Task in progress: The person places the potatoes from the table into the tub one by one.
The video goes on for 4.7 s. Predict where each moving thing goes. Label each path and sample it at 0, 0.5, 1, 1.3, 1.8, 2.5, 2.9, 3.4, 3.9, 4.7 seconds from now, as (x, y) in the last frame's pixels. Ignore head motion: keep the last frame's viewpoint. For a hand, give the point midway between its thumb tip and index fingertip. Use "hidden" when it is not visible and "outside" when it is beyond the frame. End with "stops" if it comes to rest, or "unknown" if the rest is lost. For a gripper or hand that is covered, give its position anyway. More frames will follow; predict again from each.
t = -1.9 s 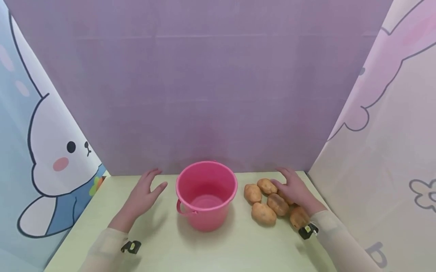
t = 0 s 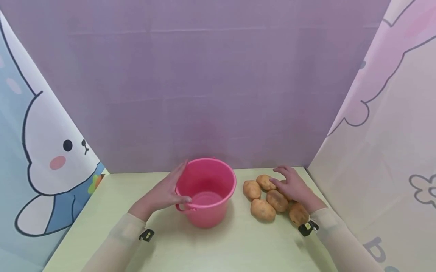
light brown potato: hidden hidden hidden (302, 193) (302, 193) (302, 193) (302, 193) (302, 193) (302, 190) (293, 180)
right hand: (271, 175) (275, 177) (287, 181) (291, 183) (294, 186) (296, 190) (295, 190) (294, 191) (295, 189) (286, 179)

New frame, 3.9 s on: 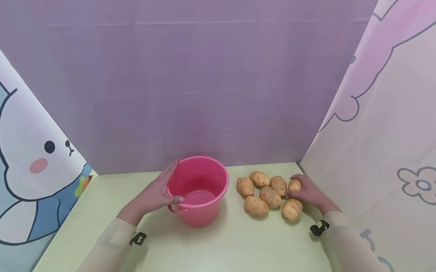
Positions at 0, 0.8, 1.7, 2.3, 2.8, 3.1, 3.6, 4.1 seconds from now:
light brown potato: (294, 187) (285, 177) (269, 168) (258, 163) (246, 158) (239, 159) (224, 160) (213, 163)
right hand: (288, 185) (278, 176) (261, 168) (249, 164) (238, 161) (230, 160) (217, 164) (204, 168)

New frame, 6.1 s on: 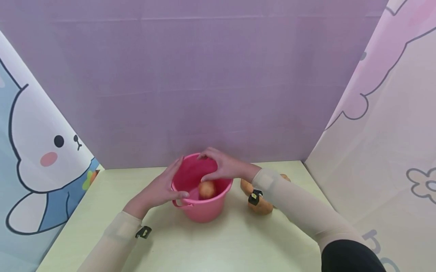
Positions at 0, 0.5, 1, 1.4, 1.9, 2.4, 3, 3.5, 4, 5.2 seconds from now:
right hand: (198, 171) (203, 168) (226, 166) (247, 172) (267, 181) (278, 187) (285, 193) (287, 198) (287, 202) (289, 203)

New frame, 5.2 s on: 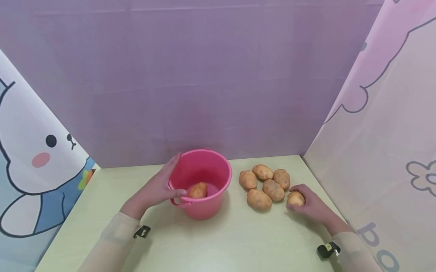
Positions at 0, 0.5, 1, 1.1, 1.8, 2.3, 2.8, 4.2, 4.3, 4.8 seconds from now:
light brown potato: (296, 200) (293, 192) (288, 183) (285, 181) (270, 172) (258, 166) (248, 161) (217, 161) (216, 161) (211, 164)
right hand: (288, 199) (284, 190) (279, 182) (277, 181) (260, 174) (249, 168) (238, 163) (208, 165) (207, 166) (201, 169)

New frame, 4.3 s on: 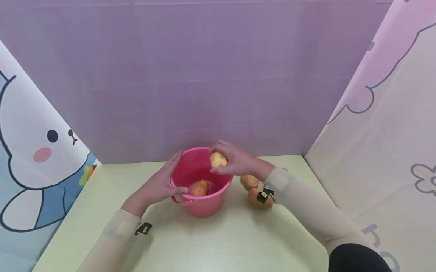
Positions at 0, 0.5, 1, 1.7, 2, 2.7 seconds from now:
light brown potato: (219, 160) (214, 162) (212, 165) (212, 167) (212, 185) (212, 185)
right hand: (209, 164) (203, 167) (201, 170) (202, 172) (202, 171) (218, 165)

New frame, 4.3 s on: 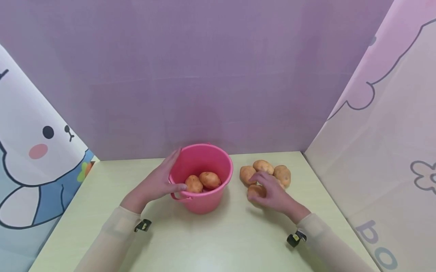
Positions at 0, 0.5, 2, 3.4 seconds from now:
light brown potato: (258, 194) (257, 194) (255, 194) (254, 179)
right hand: (247, 191) (247, 195) (246, 194) (244, 180)

